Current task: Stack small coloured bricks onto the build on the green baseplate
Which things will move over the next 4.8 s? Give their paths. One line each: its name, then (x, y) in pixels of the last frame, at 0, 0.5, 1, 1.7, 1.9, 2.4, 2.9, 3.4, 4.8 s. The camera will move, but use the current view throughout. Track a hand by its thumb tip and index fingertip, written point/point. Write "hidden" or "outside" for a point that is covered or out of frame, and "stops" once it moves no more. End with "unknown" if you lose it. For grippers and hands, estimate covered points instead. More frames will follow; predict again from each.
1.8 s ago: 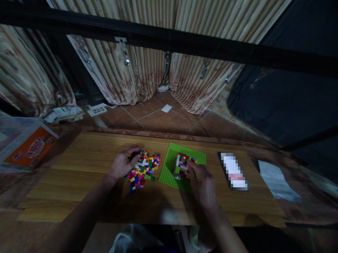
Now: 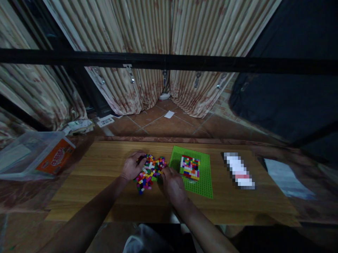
small yellow brick: hidden (187, 186) (198, 169) (194, 168) (194, 168) (194, 167) hidden hidden hidden
small pink brick: hidden hidden hidden hidden hidden hidden hidden (161, 161) (162, 176)
right hand: (164, 175)/(160, 174) (186, 188)/(189, 189) (199, 171)/(199, 168) (196, 168)/(195, 166) (195, 168)/(196, 165) (195, 168)/(195, 166) (169, 174)/(161, 169) (164, 162)/(158, 163) (163, 177)/(159, 177)

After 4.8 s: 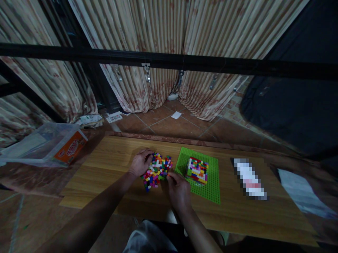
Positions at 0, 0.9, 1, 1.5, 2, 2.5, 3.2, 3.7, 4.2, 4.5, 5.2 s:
small pink brick: (168, 175) (181, 180) (185, 184) (212, 180) (208, 172) (207, 171) hidden hidden hidden hidden hidden
right hand: (170, 176)/(165, 175) (179, 180)/(180, 177) (185, 183)/(186, 180) (213, 179)/(210, 176) (210, 172)/(211, 165) (209, 169)/(211, 165) (218, 171)/(216, 170) (178, 179)/(171, 176) (171, 175)/(166, 175) (179, 182)/(175, 181) (204, 173)/(200, 172)

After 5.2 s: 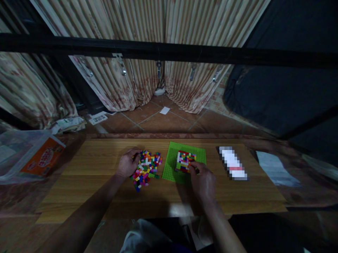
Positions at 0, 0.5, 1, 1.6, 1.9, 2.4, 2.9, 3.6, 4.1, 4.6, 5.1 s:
right hand: (192, 166)/(189, 165) (194, 165)/(192, 162) (192, 163)/(193, 161) (194, 166)/(196, 162) (169, 176)/(163, 174) (156, 176)/(150, 173) (160, 173)/(156, 171) (161, 175)/(157, 174) (160, 174)/(156, 174) (159, 171)/(154, 173) (159, 170)/(153, 169)

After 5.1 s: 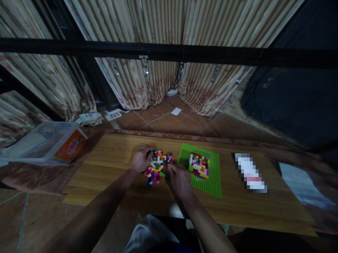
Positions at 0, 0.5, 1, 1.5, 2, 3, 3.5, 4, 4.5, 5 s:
small purple brick: hidden (174, 172) (210, 173) (204, 167) (206, 167) hidden hidden hidden hidden hidden
small dark green brick: hidden hidden (169, 178) (169, 178) (169, 178) (167, 176) (189, 179) (207, 169) stops
right hand: (171, 169)/(165, 167) (176, 171)/(170, 169) (211, 173)/(209, 171) (206, 168)/(204, 167) (204, 168)/(207, 164) (172, 182)/(167, 179) (191, 183)/(187, 180) (209, 170)/(209, 168) stops

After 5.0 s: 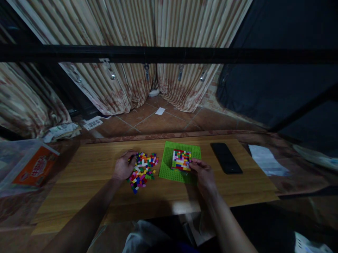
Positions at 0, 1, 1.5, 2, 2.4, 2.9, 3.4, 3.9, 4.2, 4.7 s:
right hand: (190, 163)/(192, 161) (157, 181)/(153, 180) (157, 181)/(154, 181) (184, 169)/(180, 166) (180, 163)/(176, 162) (180, 163)/(175, 162) (180, 162)/(176, 162) (182, 160)/(179, 161) (183, 165)/(177, 161) (183, 171)/(175, 163)

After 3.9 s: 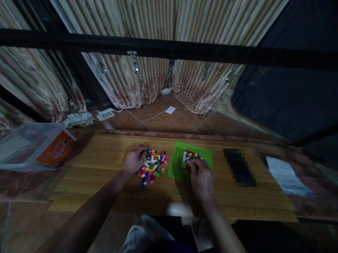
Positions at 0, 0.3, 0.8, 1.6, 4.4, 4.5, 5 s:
left hand: (145, 153)/(148, 150) (145, 153)/(148, 150) (145, 153)/(148, 150) (140, 148)/(144, 147) (183, 188)/(183, 187) (182, 182)/(183, 182) (189, 165)/(191, 166)
right hand: (193, 162)/(189, 163) (193, 167)/(187, 162) (193, 173)/(185, 164) (166, 153)/(163, 155) (207, 200)/(199, 193) (214, 198)/(206, 191) (224, 190)/(217, 184)

